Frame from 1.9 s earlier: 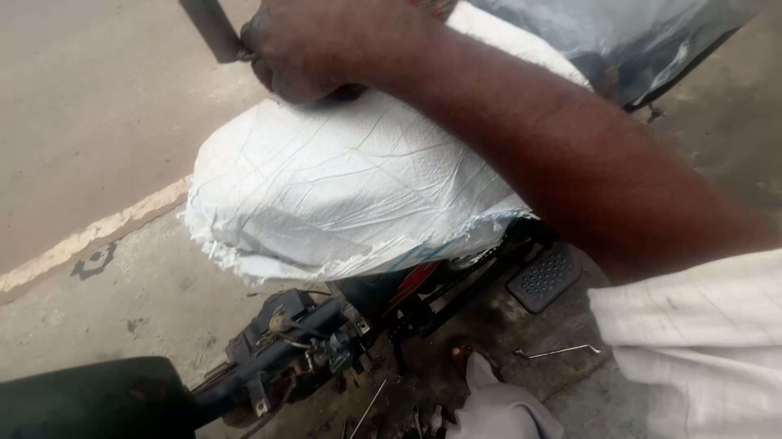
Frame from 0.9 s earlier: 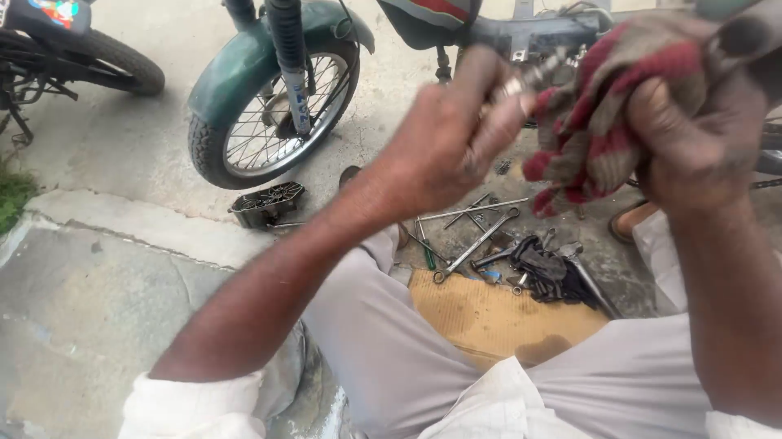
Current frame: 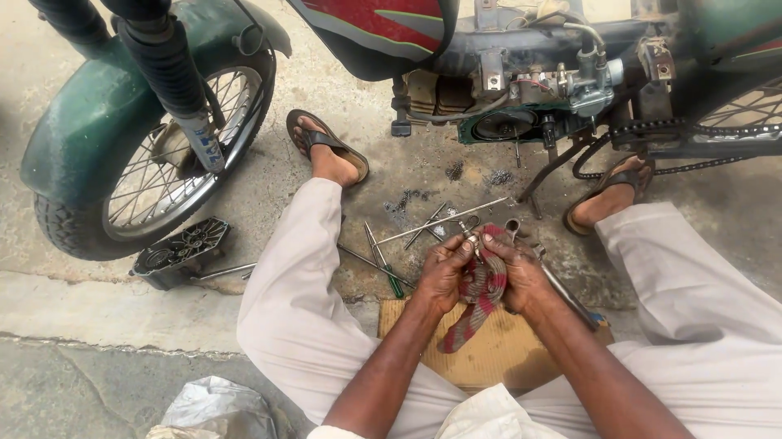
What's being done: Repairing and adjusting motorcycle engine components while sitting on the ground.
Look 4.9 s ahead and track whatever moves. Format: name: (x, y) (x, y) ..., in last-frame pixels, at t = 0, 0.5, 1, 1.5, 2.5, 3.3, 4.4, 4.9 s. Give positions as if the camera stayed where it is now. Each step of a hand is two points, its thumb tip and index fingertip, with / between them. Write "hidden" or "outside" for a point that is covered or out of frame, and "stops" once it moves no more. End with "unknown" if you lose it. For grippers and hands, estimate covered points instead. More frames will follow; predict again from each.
spark plug: (469, 237) (428, 230) (447, 238) (425, 214) (383, 123) (397, 102) hidden hidden
tubular spark plug wrench with thin handle: (512, 230) (478, 265) (493, 221) (470, 199) (510, 213) (544, 230) (553, 238) (550, 240)
left hand: (472, 245)/(479, 236) (424, 223)/(430, 213) (444, 248)/(438, 236) (413, 216)/(418, 211) (373, 124)/(377, 120) (392, 95)/(394, 96) (413, 93)/(412, 108) (411, 97)/(411, 88)
right hand: (487, 239)/(483, 233) (470, 274)/(478, 270) (468, 231)/(462, 232) (443, 212)/(443, 210) (486, 227)/(487, 216) (523, 241)/(522, 234) (535, 251)/(532, 243) (532, 252)/(530, 245)

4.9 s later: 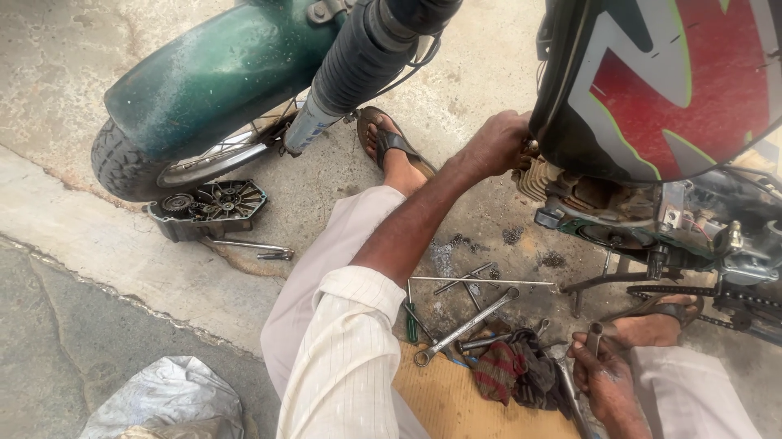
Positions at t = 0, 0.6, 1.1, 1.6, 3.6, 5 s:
tubular spark plug wrench with thin handle: (594, 340) (576, 349) (556, 336) (545, 307) (533, 306) (481, 166)
left hand: (537, 146)/(544, 138) (530, 141)/(528, 136) (543, 126)/(549, 121) unknown
right hand: (576, 348)/(574, 338) (570, 348)/(562, 339) (554, 344)/(550, 340) (537, 340)/(545, 326) (546, 345)/(549, 330) (469, 233)/(490, 206)

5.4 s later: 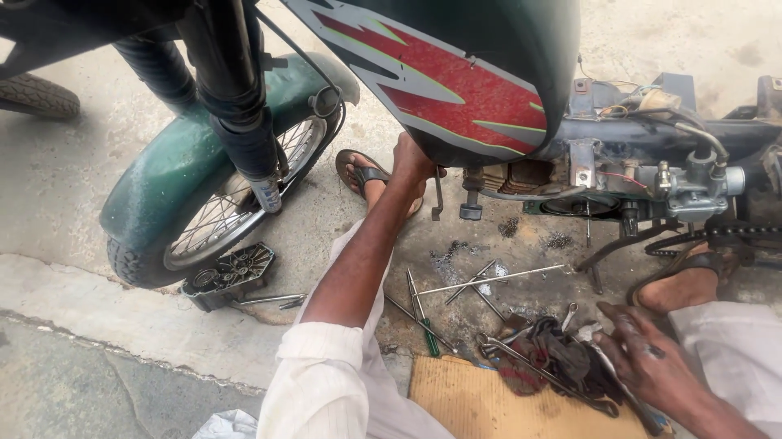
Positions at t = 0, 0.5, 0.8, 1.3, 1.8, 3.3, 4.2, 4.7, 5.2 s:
left hand: (439, 141)/(440, 143) (437, 118)/(446, 133) (439, 147)/(441, 145) (448, 158)/(452, 141) (417, 126)/(428, 127) (421, 115)/(439, 127) (421, 126)/(438, 136) (423, 125)/(439, 133) (418, 133)/(420, 129)
right hand: (593, 341)/(595, 301) (644, 353)/(635, 338) (635, 363)/(618, 344) (620, 366)/(612, 336) (616, 361)/(605, 327) stops

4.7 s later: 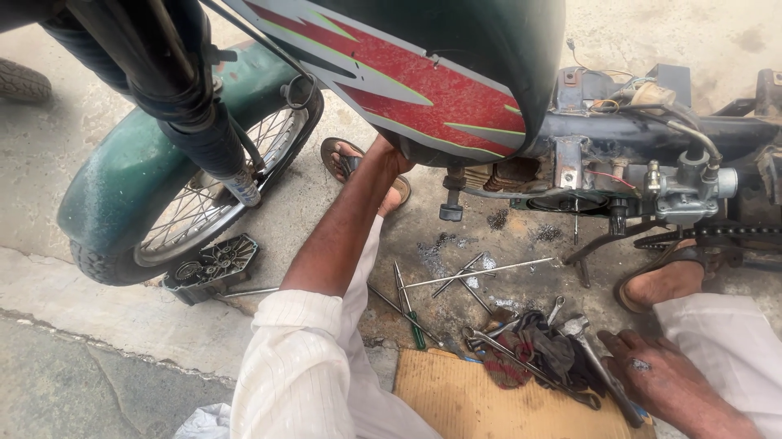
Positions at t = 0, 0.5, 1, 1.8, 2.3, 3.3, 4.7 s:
left hand: (416, 110)/(433, 118) (411, 119)/(413, 114) (419, 110)/(436, 122) (412, 116)/(427, 127) (416, 115)/(421, 115) (415, 116)/(423, 122) (415, 125)/(424, 133)

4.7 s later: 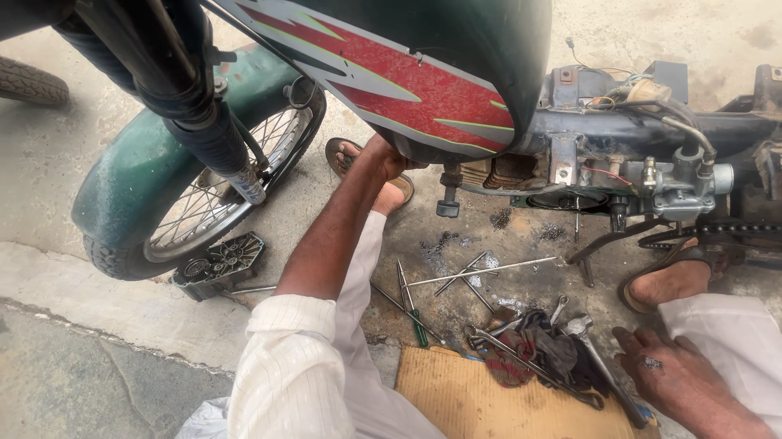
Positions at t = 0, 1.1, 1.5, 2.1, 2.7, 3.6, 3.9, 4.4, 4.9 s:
left hand: (419, 125)/(428, 132) (419, 130)/(428, 140) (430, 113)/(447, 131) (437, 118)/(454, 134) (428, 116)/(434, 128) (406, 117)/(410, 125) (403, 121)/(410, 131) (420, 114)/(428, 139) (437, 152)/(435, 149)
right hand: (626, 367)/(619, 335) (628, 368)/(619, 334) (629, 370)/(621, 337) (623, 369)/(617, 338) (623, 369)/(616, 336) (627, 372)/(624, 339) (627, 373)/(627, 341) (629, 374)/(623, 337) (578, 359)/(570, 330)

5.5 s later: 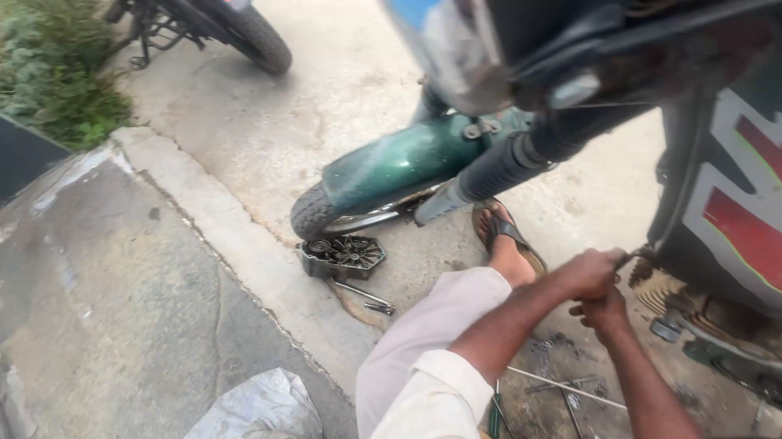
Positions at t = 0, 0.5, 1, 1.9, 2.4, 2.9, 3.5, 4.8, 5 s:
tubular spark plug wrench with thin handle: (628, 257) (648, 265) (627, 267) (624, 265) hidden hidden hidden hidden hidden
left hand: (617, 277)/(622, 259) (642, 281)/(633, 264) (633, 261)/(628, 250) (614, 271)/(615, 255) (622, 261)/(622, 259) (614, 264)/(614, 258) (594, 298)/(591, 298) outside (636, 424)/outside

